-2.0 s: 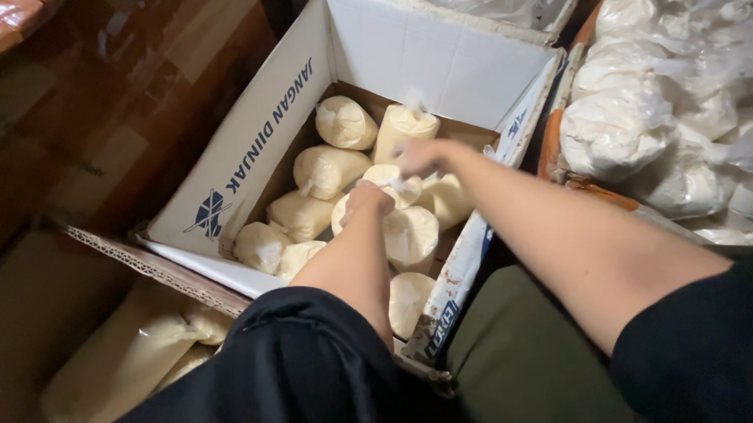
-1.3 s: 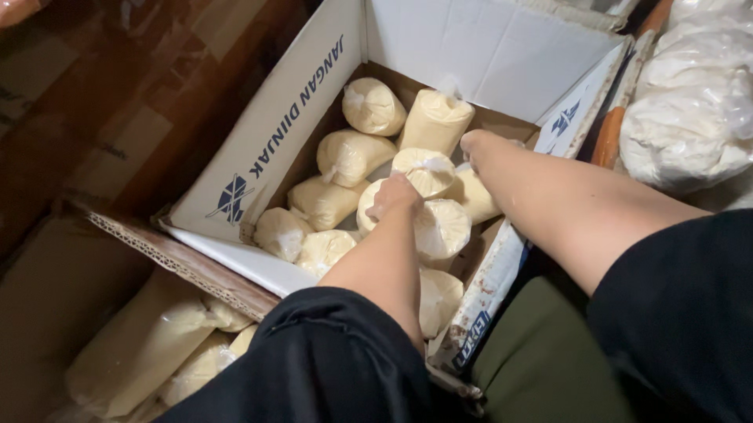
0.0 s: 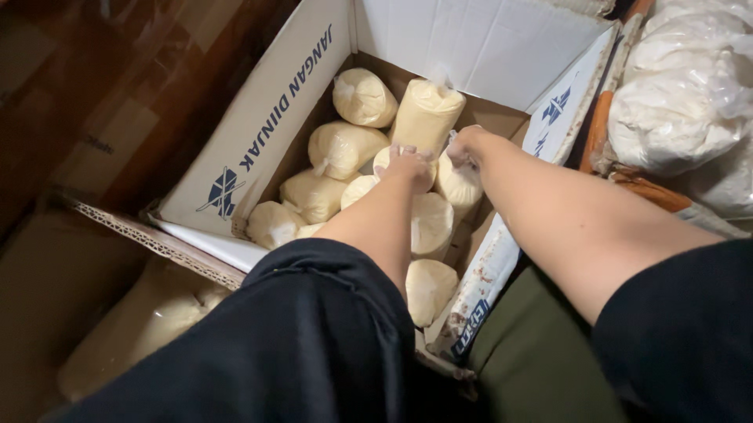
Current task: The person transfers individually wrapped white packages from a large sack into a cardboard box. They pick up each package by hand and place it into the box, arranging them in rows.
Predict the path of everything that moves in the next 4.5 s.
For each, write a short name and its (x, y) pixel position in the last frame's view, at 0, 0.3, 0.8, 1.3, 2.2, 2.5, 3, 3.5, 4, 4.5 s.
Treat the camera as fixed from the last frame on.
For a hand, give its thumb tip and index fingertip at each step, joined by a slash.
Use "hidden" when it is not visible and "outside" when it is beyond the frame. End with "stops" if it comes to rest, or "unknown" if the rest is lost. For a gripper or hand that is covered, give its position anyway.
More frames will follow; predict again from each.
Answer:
bag of pale yellow powder: (459, 180) (466, 206) (469, 213) (480, 197) stops
bag of pale yellow powder: (425, 116) (425, 116) (425, 116) (425, 116) (440, 135) (439, 132) (448, 136) (438, 148) (443, 148) hidden
left hand: (421, 176)/(431, 154) (416, 190)/(427, 155) (421, 184)/(415, 154) (428, 160)/(422, 135) (465, 92)/(445, 81) (449, 79)/(446, 76) (460, 82)/(461, 89) (428, 98)/(425, 115) (354, 149)/(330, 149) (333, 163)/(309, 174)
right hand: (454, 158)/(458, 158) (461, 175)/(466, 179) (462, 203)/(473, 206) (437, 176)/(438, 162) (463, 95)/(461, 104) (476, 91)/(470, 114) (465, 79)/(473, 95) (430, 161)/(434, 145) (437, 140)/(438, 111) (418, 142)/(414, 109)

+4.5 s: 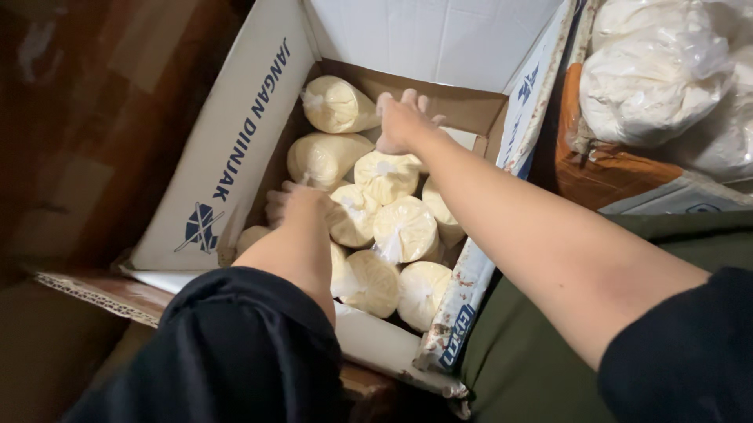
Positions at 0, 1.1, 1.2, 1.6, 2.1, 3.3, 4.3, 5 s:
bag of pale yellow powder: hidden (314, 209) (313, 209) (305, 192) (311, 178) (313, 211) (274, 203) (274, 203)
left hand: (312, 176)/(291, 191) (305, 216)/(289, 217) (305, 214)/(291, 216) (296, 159)/(292, 164) (293, 130)/(300, 143) (325, 172)/(294, 148) (311, 181)/(304, 181) (289, 121)/(284, 130)
right hand: (389, 145)/(381, 112) (354, 200)/(332, 179) (354, 199)/(331, 178) (348, 196)/(340, 166) (357, 183)/(352, 151) (354, 182)/(346, 158) stops

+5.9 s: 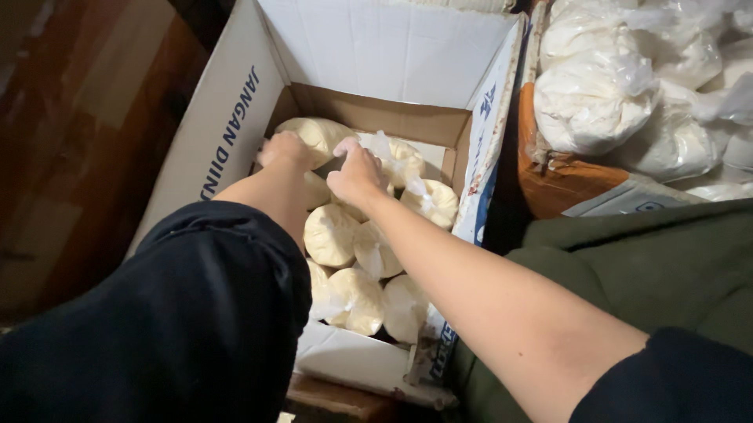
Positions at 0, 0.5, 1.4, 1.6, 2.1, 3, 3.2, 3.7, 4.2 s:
bag of pale yellow powder: (315, 140) (302, 136) (318, 141) (326, 145) (333, 148) (327, 140) stops
left hand: (303, 159)/(291, 147) (292, 151)/(289, 148) (316, 119)/(320, 129) (316, 108)/(327, 117) (330, 105)/(328, 126) (334, 171)/(322, 166) (331, 169)/(322, 163) (335, 193)/(323, 182) (334, 216)/(326, 227)
right hand: (338, 177)/(340, 152) (316, 131)/(315, 109) (333, 159)/(318, 113) (339, 132)/(328, 110) (332, 157)/(334, 133) (340, 178)/(330, 162) (342, 151)/(330, 158) (328, 188)/(326, 167) (348, 208)/(333, 181)

